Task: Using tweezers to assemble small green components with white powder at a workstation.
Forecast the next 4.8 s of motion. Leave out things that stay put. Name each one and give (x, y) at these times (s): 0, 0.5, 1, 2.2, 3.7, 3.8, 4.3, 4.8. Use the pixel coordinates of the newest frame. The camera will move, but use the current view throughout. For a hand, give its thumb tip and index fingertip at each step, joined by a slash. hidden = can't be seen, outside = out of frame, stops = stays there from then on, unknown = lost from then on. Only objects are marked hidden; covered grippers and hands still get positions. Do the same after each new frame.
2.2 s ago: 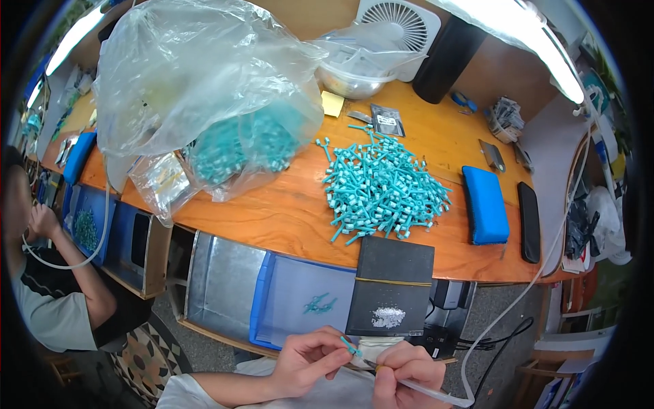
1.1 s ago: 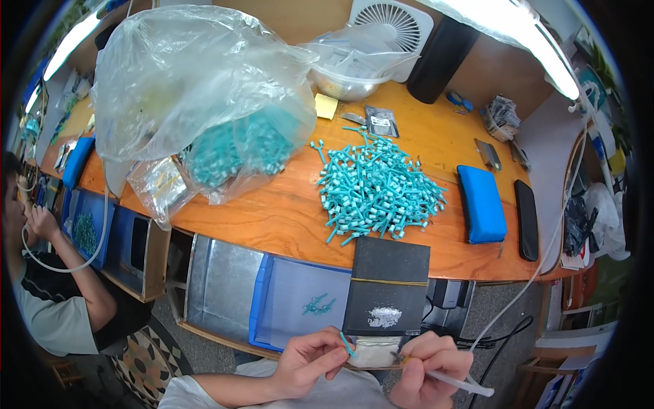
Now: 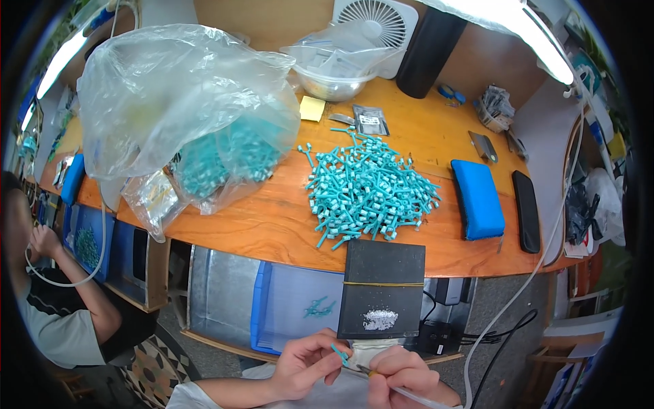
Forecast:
needle-tipped pickup pen with clear tube: (399, 390) (394, 392) (420, 377) (394, 389) (428, 361) (426, 361) (392, 392) (391, 392)
right hand: (372, 379)/(387, 387) (365, 379)/(380, 389) (391, 365)/(405, 374) (370, 378)/(385, 389) (406, 346)/(423, 348) (404, 348)/(421, 351) (367, 380)/(385, 391) (363, 380)/(382, 392)

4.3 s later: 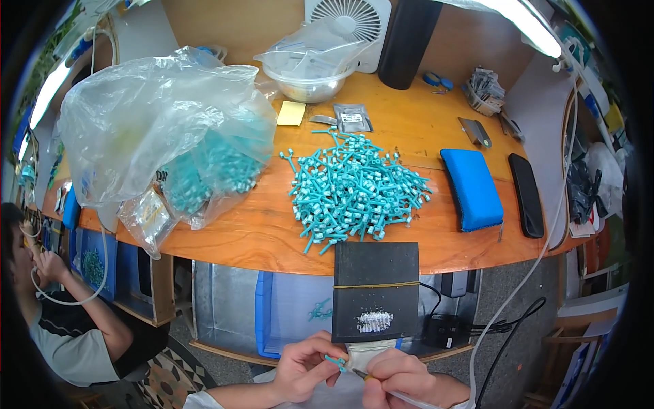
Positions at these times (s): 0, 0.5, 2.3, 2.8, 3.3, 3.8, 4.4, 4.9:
needle-tipped pickup pen with clear tube: (391, 393) (390, 393) (391, 395) (416, 381) (430, 358) (426, 378) (390, 396) (388, 396)
right hand: (365, 382)/(384, 392) (361, 382)/(381, 393) (362, 384)/(382, 394) (392, 367)/(403, 378) (405, 343)/(426, 344) (399, 364)/(413, 374) (363, 383)/(382, 395) (362, 382)/(381, 394)

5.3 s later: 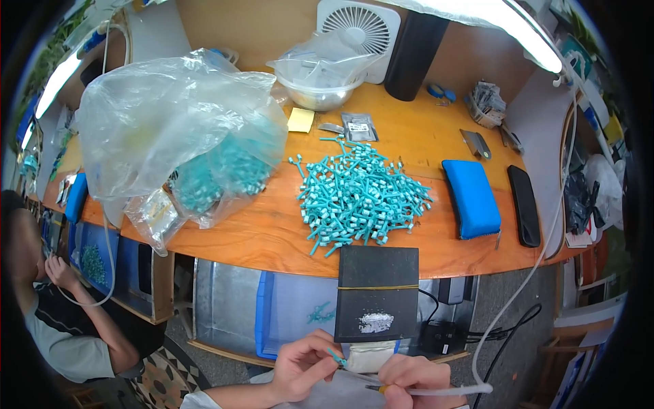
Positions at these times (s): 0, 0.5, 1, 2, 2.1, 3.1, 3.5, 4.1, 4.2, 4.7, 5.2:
small teal stemmed component: (338, 360) (340, 380) (340, 395) (330, 356) (331, 355) (357, 367) (372, 370) hidden hidden hidden hidden
needle-tipped pickup pen with clear tube: (415, 392) (384, 386) (383, 391) (439, 344) (439, 343) (448, 342) (451, 348) (439, 358) (427, 365) (415, 377) (415, 379)
left hand: (334, 363)/(340, 357) (333, 386)/(330, 372) (335, 392)/(340, 375) (331, 364)/(335, 354) (331, 364)/(336, 355) (352, 374)/(350, 363) (359, 372)/(355, 356) (350, 368)/(345, 356) (341, 375)/(336, 363) (365, 387)/(370, 375) (367, 388)/(374, 375)
right hand: (388, 390)/(398, 388) (355, 388)/(351, 374) (357, 399)/(351, 396) (413, 346)/(427, 336) (414, 337)/(433, 330) (427, 334)/(442, 332) (440, 338)/(451, 336) (428, 354)/(438, 347) (405, 363)/(422, 359) (387, 380)/(405, 372) (388, 381)/(405, 373)

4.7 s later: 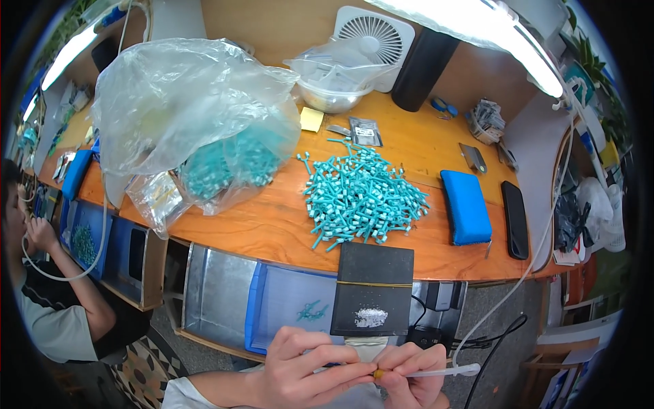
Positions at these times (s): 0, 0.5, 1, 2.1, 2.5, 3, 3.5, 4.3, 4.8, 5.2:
small teal stemmed component: hidden hidden hidden hidden hidden hidden (311, 371) (338, 382) (342, 385) (346, 398)
needle-tipped pickup pen with clear tube: (411, 374) (411, 375) (411, 377) (442, 368) (447, 354) (438, 356) (399, 382) (387, 388) (389, 393) (391, 399)
left hand: (362, 382)/(369, 369) (364, 383)/(374, 369) (364, 385)/(373, 370) (322, 340)/(318, 339) (320, 339)/(318, 335) (320, 338)/(315, 334) (304, 375)/(300, 363) (323, 391)/(325, 373) (324, 387)/(338, 390) (333, 405)/(336, 401)
right hand: (384, 376)/(402, 368) (384, 377)/(402, 369) (382, 379)/(400, 371) (416, 365)/(430, 359) (437, 351)/(439, 347) (423, 350)/(435, 347) (374, 386)/(375, 379) (354, 387)/(352, 384) (360, 384)/(358, 381) (360, 394)/(354, 386)

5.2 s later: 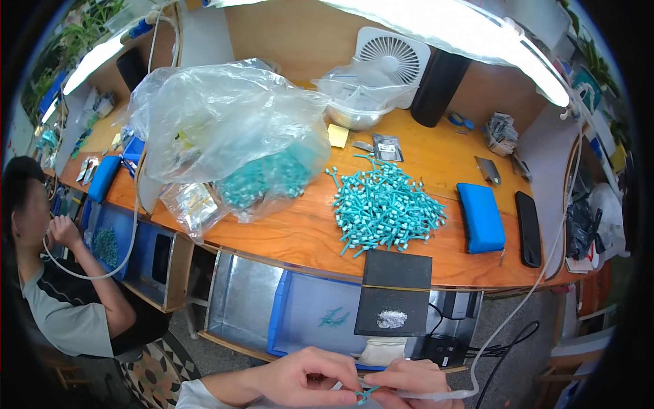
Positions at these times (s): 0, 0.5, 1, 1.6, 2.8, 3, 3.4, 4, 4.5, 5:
small teal stemmed component: (365, 394) (361, 403) (355, 391) (355, 347) (354, 349) (361, 351) stops
needle-tipped pickup pen with clear tube: (407, 395) (411, 400) (435, 377) (451, 326) (428, 359) (413, 373) (407, 371) (403, 371) (426, 364) (434, 349)
left hand: (353, 400)/(356, 397) (349, 404)/(351, 397) (344, 397)/(346, 388) (349, 355)/(356, 349) (349, 360)/(358, 354) stops
right hand: (378, 391)/(373, 382) (375, 403)/(375, 398) (407, 385)/(410, 376) (438, 317)/(452, 316) (412, 351)/(428, 350) (391, 367)/(406, 370) (385, 365)/(402, 367) (379, 365)/(393, 366) (406, 354)/(425, 352) (416, 339)/(432, 338)

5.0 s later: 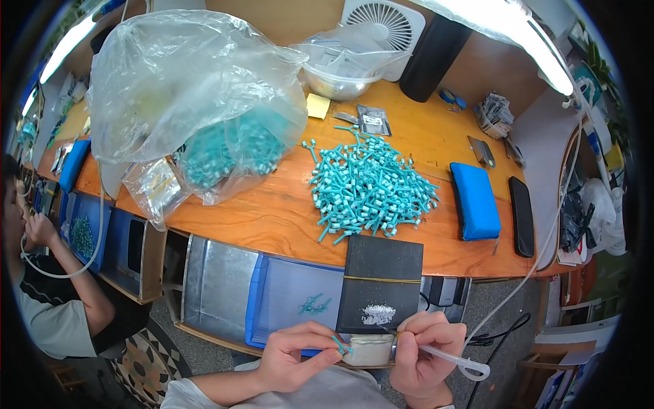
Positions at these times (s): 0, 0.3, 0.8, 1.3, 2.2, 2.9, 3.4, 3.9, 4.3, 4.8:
needle-tipped pickup pen with clear tube: (425, 348) (423, 349) (396, 376) (394, 375) (426, 350) (396, 379) (395, 379) (395, 378) (393, 379) (390, 382)
right hand: (405, 336)/(423, 336) (401, 336)/(420, 337) (369, 369)/(384, 371) (368, 369)/(384, 369) (404, 340)/(426, 340) (368, 371)/(386, 372) (367, 370)/(383, 372) (369, 372)/(385, 372) (366, 370)/(384, 372) (362, 373)/(377, 377)

